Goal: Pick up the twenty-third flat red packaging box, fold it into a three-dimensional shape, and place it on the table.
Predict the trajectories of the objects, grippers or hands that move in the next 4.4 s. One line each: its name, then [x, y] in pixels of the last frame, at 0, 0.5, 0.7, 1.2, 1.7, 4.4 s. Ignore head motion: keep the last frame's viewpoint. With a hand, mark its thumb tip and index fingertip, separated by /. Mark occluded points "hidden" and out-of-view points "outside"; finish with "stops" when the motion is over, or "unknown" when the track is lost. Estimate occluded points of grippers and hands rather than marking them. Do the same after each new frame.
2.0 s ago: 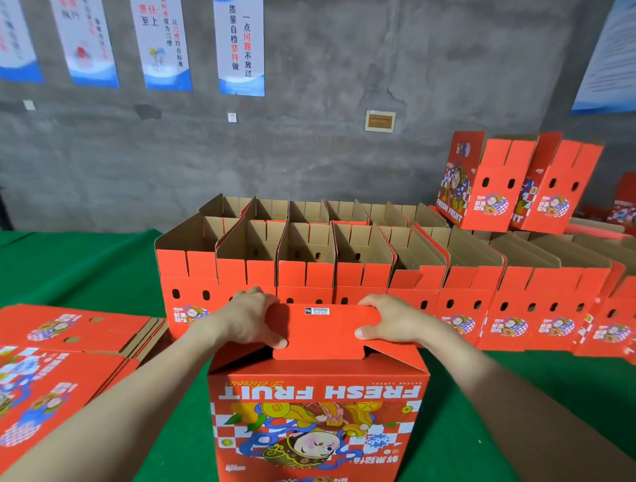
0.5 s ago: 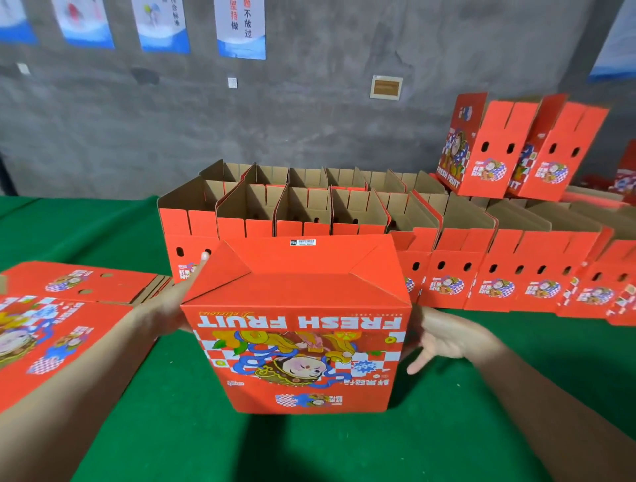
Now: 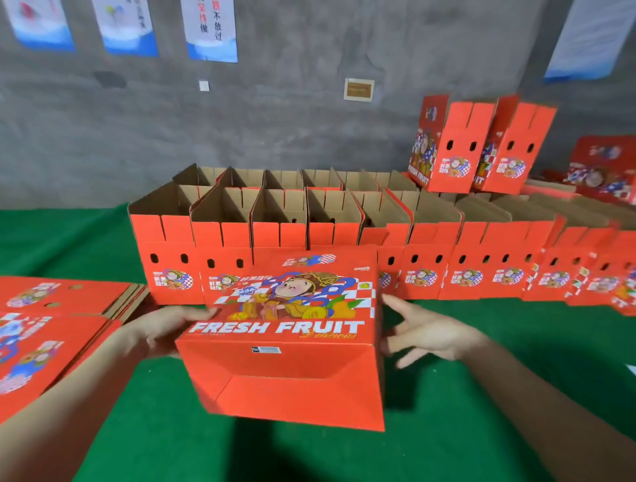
red fruit packaging box: [288, 333] [313, 318] [334, 339] [344, 344] [400, 227] [410, 149]
right hand: [375, 353]/[367, 298] [367, 375]/[358, 349] [369, 416]/[349, 388] [359, 452]/[359, 388] [436, 289]/[444, 260] unknown

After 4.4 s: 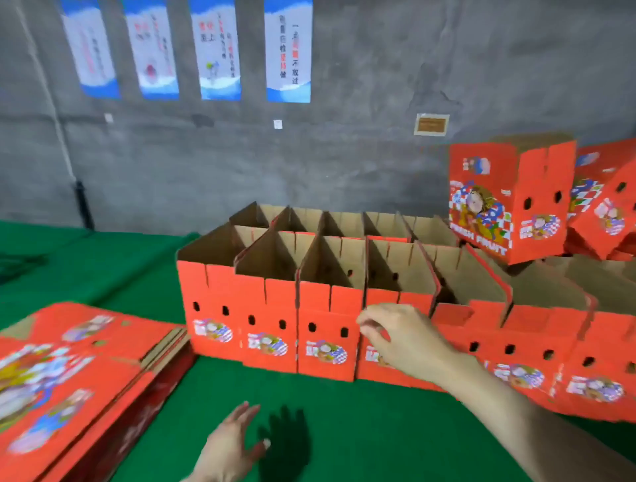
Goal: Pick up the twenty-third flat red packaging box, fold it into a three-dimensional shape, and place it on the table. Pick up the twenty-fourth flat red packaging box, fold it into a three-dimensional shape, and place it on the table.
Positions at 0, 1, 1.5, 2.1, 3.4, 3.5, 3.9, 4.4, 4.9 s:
red fruit packaging box: [65, 383] outside outside [142, 346] [283, 348] [281, 348] [292, 368] [307, 391] [357, 434]

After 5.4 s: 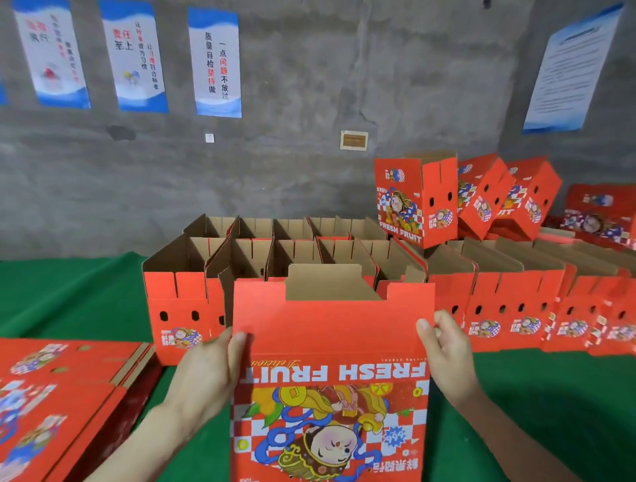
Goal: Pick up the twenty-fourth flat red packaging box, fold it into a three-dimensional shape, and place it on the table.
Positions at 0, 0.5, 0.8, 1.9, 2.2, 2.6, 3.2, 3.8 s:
red fruit packaging box: [333, 388] [343, 393] [338, 391] [340, 399] [337, 392] [335, 387] [336, 386] [336, 394]
left hand: [240, 333]/[235, 358] [252, 343]/[237, 343] [265, 358]/[234, 354] [276, 361]/[280, 299] [287, 340]/[292, 310] [288, 332]/[291, 294] [292, 331]/[295, 291] [289, 312]/[277, 330]
right hand: [418, 319]/[429, 339] [433, 348]/[452, 371] [410, 342]/[443, 367] [369, 332]/[348, 293] [361, 321]/[341, 286] [365, 300]/[363, 261] [390, 340]/[378, 339] [392, 336]/[370, 319]

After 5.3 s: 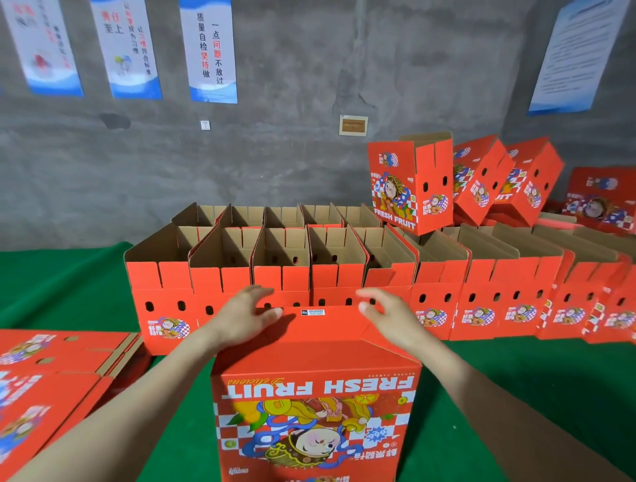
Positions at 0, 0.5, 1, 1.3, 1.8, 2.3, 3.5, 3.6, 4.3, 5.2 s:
red fruit packaging box: [316, 398] [308, 377] [300, 356] [314, 367] [326, 381] [327, 396] hidden hidden hidden hidden

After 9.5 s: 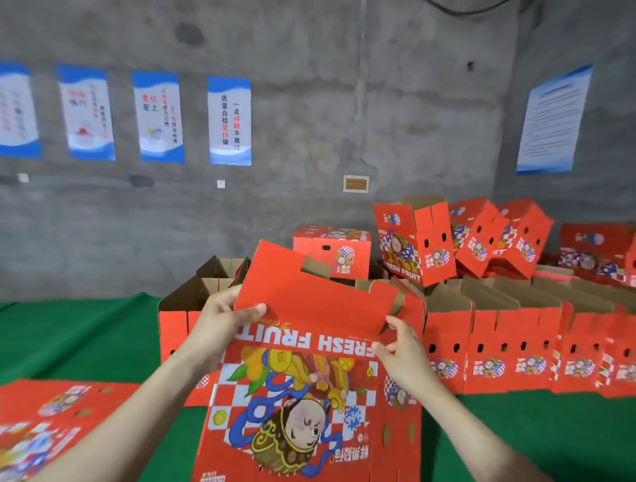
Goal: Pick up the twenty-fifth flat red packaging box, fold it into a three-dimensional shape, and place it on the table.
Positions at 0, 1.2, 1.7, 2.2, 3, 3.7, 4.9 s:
red fruit packaging box: [308, 378] [337, 386] [334, 418] [337, 428] [332, 435] [328, 432] [330, 453]
left hand: [267, 307]/[271, 296] [267, 373]/[248, 345] [265, 426]/[238, 394] [284, 403]/[251, 404] [279, 394]/[295, 343] [291, 377]/[290, 330] [307, 390]/[293, 349]
right hand: [372, 342]/[384, 315] [418, 318]/[405, 326] [396, 350]/[423, 378] [395, 379]/[414, 352] [390, 388]/[398, 319] [385, 394]/[379, 372] [367, 379]/[356, 349]

